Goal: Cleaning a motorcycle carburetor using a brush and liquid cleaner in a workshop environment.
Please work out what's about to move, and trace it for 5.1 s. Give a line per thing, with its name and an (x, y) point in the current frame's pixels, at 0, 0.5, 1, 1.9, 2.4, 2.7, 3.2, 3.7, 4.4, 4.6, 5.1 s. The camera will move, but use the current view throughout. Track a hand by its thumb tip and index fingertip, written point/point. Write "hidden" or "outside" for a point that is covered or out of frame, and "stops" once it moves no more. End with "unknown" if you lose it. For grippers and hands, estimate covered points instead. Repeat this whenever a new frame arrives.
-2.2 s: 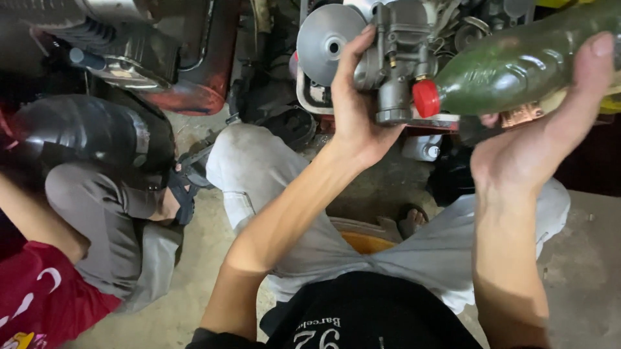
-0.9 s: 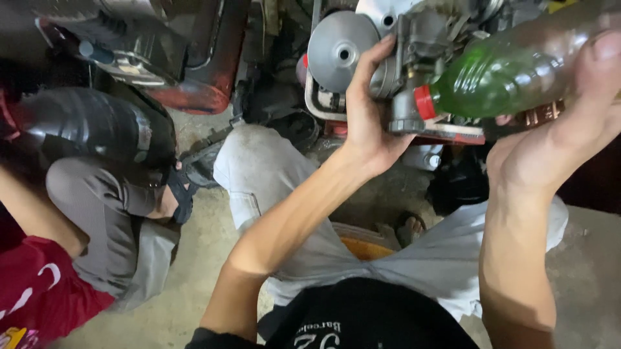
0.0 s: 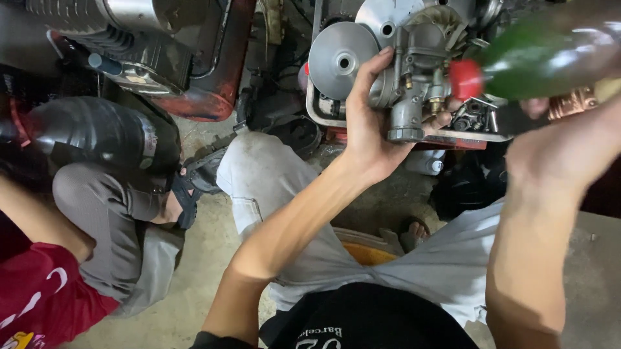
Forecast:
gray metal carburetor: (415, 76) (404, 75) (415, 69) (421, 77) (425, 80) (432, 80) (430, 91) (430, 92) (433, 87) (429, 85) (430, 76)
green plastic bottle with red cap: (548, 58) hidden (373, 216) (370, 203) (387, 197) stops
paintbrush with red-tipped wooden handle: (597, 95) (470, 207) hidden hidden (402, 203) (575, 176) (531, 96) (526, 104) (556, 106) (571, 110) (556, 205)
left hand: (383, 56)/(434, 59) (376, 57)/(428, 54) (381, 47)/(440, 45) (390, 56)/(443, 51) (394, 63)/(440, 59) (404, 62)/(448, 65) (402, 87)/(420, 70) (400, 95)/(418, 79) (429, 84)/(427, 60) (423, 79)/(428, 63) (434, 89)/(392, 48)
right hand: outside/(573, 47) (449, 219)/(434, 217) (361, 202)/(359, 189) (366, 184)/(377, 185) (411, 212)/(408, 214) (541, 189)/(571, 167) (483, 106)/(504, 89) (464, 109)/(490, 93) (502, 101)/(525, 96) (523, 107)/(545, 102) (500, 185)/(545, 169)

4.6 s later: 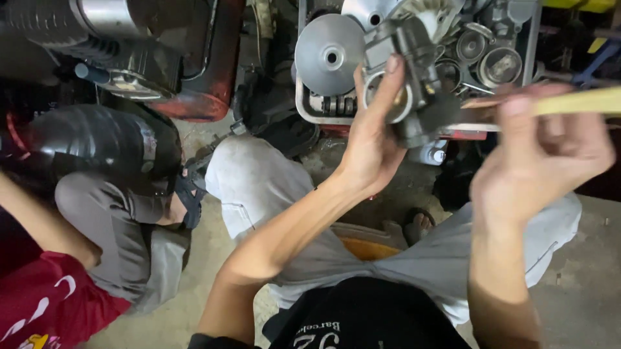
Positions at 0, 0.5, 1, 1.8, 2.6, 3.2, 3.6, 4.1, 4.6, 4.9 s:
gray metal carburetor: (404, 82) (403, 74) (395, 72) (393, 85) (402, 101) (405, 103) (410, 108) (405, 103) (408, 109) (406, 109)
paintbrush with red-tipped wooden handle: (553, 104) (532, 207) (475, 210) (531, 209) (544, 199) (497, 223) (523, 215) (544, 171) (551, 190) (566, 163)
left hand: (393, 78)/(406, 59) (401, 89)/(368, 46) (367, 77)/(359, 54) (338, 62)/(408, 45) (356, 78)/(381, 75) (358, 84)/(377, 79) (366, 85)/(398, 79) (370, 87)/(389, 86) (377, 94)/(399, 74) (378, 89)/(398, 73)
right hand: (503, 102)/(525, 96) (474, 186)/(519, 169) (439, 180)/(442, 169) (501, 162)/(539, 178) (477, 180)/(519, 168) (441, 180)/(471, 184) (451, 182)/(482, 176) (505, 157)/(541, 154) (496, 162)/(534, 161) (513, 150)/(550, 149)

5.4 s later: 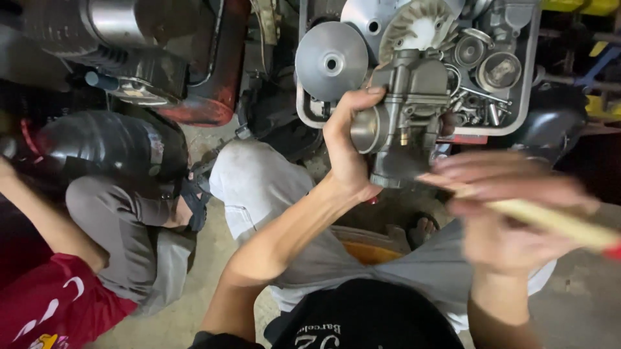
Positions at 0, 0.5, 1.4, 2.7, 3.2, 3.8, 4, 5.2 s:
gray metal carburetor: (406, 114) (403, 109) (398, 111) (376, 114) (370, 111) stops
paintbrush with red-tipped wooden handle: (514, 208) (548, 165) (476, 243) (509, 190) (520, 176) (535, 218) (502, 201) (547, 217)
left hand: (365, 97)/(385, 92) (367, 93)/(385, 89) (358, 95)/(377, 95) (332, 86)/(408, 58) (330, 93)/(406, 61) (336, 93)/(380, 83) (323, 91)/(399, 67) (318, 83)/(401, 60)
right hand: (490, 167)/(515, 170) (502, 142)/(522, 141) (406, 205)/(431, 200) (460, 180)/(487, 170) (473, 155)/(507, 158) (491, 211)/(518, 195) (442, 185)/(470, 182) (498, 184)/(530, 190)

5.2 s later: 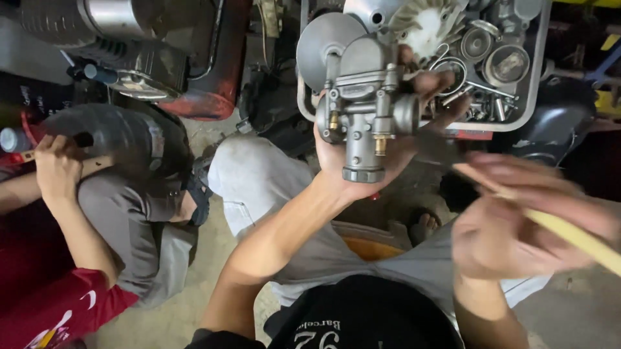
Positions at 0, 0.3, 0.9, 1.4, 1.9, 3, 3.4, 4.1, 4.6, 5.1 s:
gray metal carburetor: (366, 109) (355, 103) (387, 106) (409, 111) (421, 107) (444, 124) (449, 132) (451, 130) (447, 133) (397, 110)
paintbrush with red-tipped wooden handle: (543, 218) (473, 221) (471, 234) (502, 229) (491, 227) (588, 177) (611, 156) (575, 161) (612, 113) (494, 224)
left hand: (312, 81)/(395, 57) (309, 81)/(384, 58) (345, 95)/(365, 87) (379, 92)/(403, 72) (406, 94)/(403, 66) (431, 115)/(432, 73) (440, 137)/(443, 79) (463, 157)/(429, 74) (438, 120)/(432, 70) (334, 86)/(364, 71)
right hand: (495, 184)/(527, 191) (415, 188)/(444, 185) (403, 196)/(430, 195) (464, 199)/(484, 186) (433, 173)/(460, 179) (591, 178)/(607, 165) (602, 161)/(615, 152) (556, 138)/(587, 139) outside (428, 196)/(461, 194)

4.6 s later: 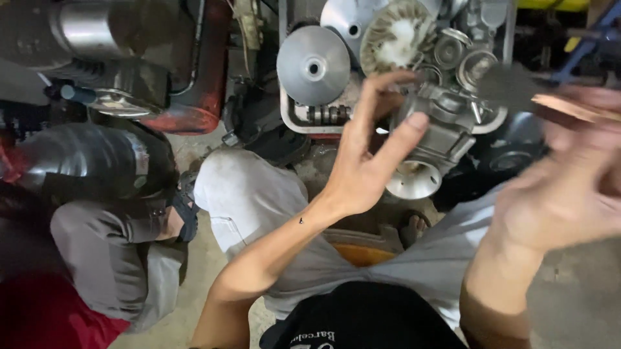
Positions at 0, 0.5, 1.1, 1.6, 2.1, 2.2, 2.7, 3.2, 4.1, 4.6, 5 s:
gray metal carburetor: (432, 136) (382, 113) (358, 110) (328, 100) (353, 112) (353, 114) (361, 118) (371, 115) (373, 115) (374, 115) (366, 128)
paintbrush with red-tipped wooden handle: (587, 111) (481, 225) (492, 213) (522, 165) (496, 177) (512, 176) (507, 201) (504, 201) (491, 184) (481, 191) (530, 204)
left hand: (422, 124)/(414, 74) (319, 92)/(349, 76) (315, 87)/(363, 71) (285, 81)/(350, 63) (310, 87)/(350, 73) (307, 90)/(345, 73) (317, 96)/(347, 83) (324, 108)/(333, 98) (326, 103)/(342, 92) (330, 100)/(346, 95) (320, 104)/(351, 95)
right hand: (597, 126)/(602, 101) (416, 199)/(447, 195) (437, 203)/(463, 200) (482, 149)/(507, 145) (448, 148)/(476, 152) (463, 154)/(494, 152) (458, 178)/(496, 174) (456, 178)/(493, 168) (456, 161)/(473, 146) (423, 158)/(466, 155) (563, 232)/(497, 193)

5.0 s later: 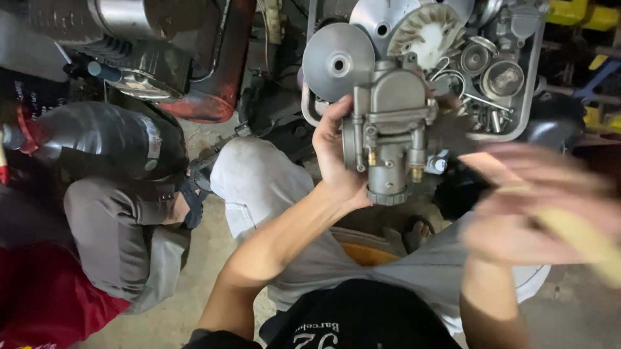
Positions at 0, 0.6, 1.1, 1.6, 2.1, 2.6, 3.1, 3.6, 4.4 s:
gray metal carburetor: (390, 128) (374, 126) (374, 130) (391, 114) (389, 107) (390, 100) (395, 96) (404, 98) (417, 111)
paintbrush with red-tipped wooden handle: (553, 213) (516, 226) (540, 185) (548, 205) (501, 245) (516, 223) (486, 245) (531, 197) (519, 228)
left hand: (347, 100)/(378, 94) (328, 100)/(374, 85) (328, 99)/(379, 82) (348, 93)/(380, 80) (359, 105)/(379, 83) (374, 93)/(378, 69) (385, 94)/(371, 70) (405, 98)/(384, 77) (439, 119)/(403, 81)
right hand: (585, 243)/(520, 200) (474, 188)/(510, 189) (495, 156)/(530, 158) (503, 197)/(533, 195) (452, 218)/(479, 215) (467, 207)/(493, 201) (428, 202)/(454, 202) (498, 172)/(529, 172) (464, 185)/(489, 183)

